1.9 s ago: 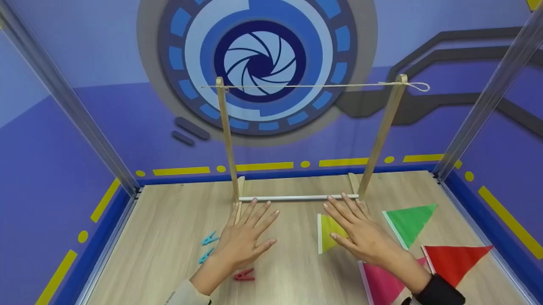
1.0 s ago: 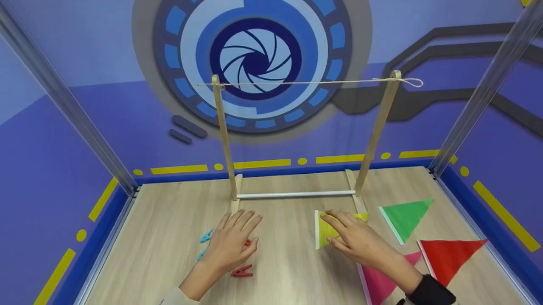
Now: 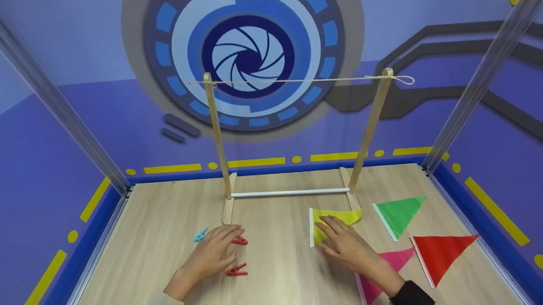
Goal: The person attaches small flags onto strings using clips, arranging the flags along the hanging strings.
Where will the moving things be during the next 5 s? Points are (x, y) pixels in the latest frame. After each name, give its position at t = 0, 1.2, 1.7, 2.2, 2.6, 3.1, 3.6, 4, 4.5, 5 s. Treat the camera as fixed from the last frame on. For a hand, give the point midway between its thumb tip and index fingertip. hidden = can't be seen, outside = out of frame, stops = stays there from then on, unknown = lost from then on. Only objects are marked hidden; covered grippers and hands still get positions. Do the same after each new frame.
yellow triangular flag: (325, 223) (325, 223) (330, 219) (326, 213) stops

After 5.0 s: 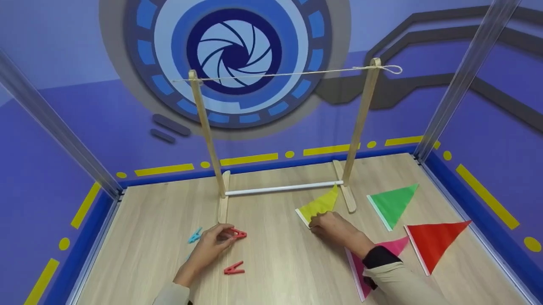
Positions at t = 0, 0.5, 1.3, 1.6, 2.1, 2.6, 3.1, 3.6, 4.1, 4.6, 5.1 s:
yellow triangular flag: (319, 206) (320, 206) (323, 208) (326, 205) (315, 213) (321, 212) (317, 212) (315, 210) (310, 208) (307, 202) (311, 194)
red clothespin: (238, 234) (239, 234) (238, 221) (238, 217) (239, 212) (243, 206) (245, 199) (247, 195) (246, 188) (249, 178) (254, 157)
left hand: (238, 235) (240, 234) (237, 224) (237, 219) (238, 215) (240, 210) (242, 202) (246, 198) (246, 192) (249, 182) (253, 162)
right hand: (313, 232) (312, 231) (314, 229) (318, 219) (320, 212) (323, 205) (320, 204) (317, 201) (312, 199) (311, 194) (315, 185)

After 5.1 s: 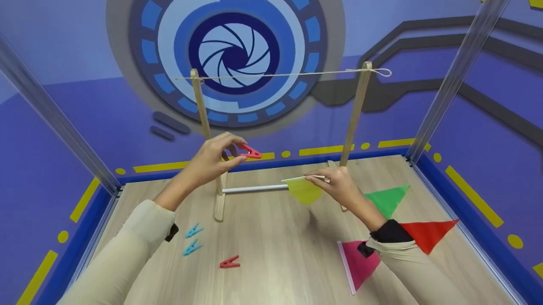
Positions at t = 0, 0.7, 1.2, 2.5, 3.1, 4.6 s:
yellow triangular flag: (305, 190) (306, 186) (305, 178) (308, 127) (302, 115) (310, 99)
red clothespin: (251, 152) (245, 150) (224, 131) (264, 84) (269, 70) (299, 72)
left hand: (250, 157) (244, 155) (223, 136) (267, 90) (270, 76) (300, 69)
right hand: (309, 181) (312, 176) (313, 165) (322, 110) (314, 96) (327, 85)

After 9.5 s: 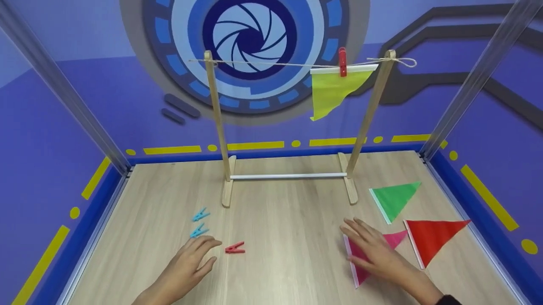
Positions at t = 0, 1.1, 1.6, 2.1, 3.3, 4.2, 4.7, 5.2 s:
pink triangular flag: (365, 252) (369, 233) (363, 226) (360, 226) (355, 217) stops
red clothespin: (235, 248) (236, 247) (240, 239) stops
left hand: (224, 252) (244, 245) (245, 237) (242, 243) (243, 240) stops
right hand: (347, 244) (347, 247) (347, 248) (355, 254) (349, 243) (346, 240) (346, 236) (344, 233)

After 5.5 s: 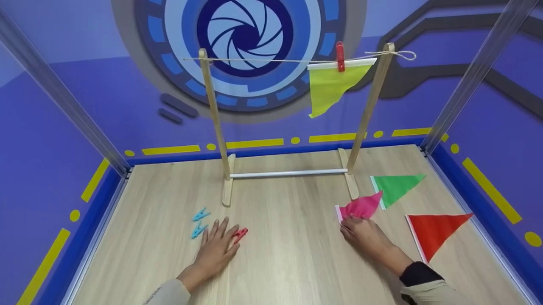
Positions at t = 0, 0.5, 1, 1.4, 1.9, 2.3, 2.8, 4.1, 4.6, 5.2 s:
pink triangular flag: (360, 209) (358, 209) (358, 211) (351, 209) (346, 203) (341, 196) (339, 191) (333, 176) (320, 164) (314, 141)
red clothespin: (240, 235) (241, 236) (238, 219) (233, 206) (230, 192) (235, 178) (242, 168) (250, 125) (263, 102) (276, 82)
left hand: (243, 237) (242, 238) (239, 225) (235, 211) (233, 196) (237, 183) (243, 171) (251, 130) (265, 107) (279, 89)
right hand: (345, 230) (345, 229) (346, 230) (346, 216) (346, 198) (341, 191) (339, 185) (336, 171) (327, 156) (326, 133)

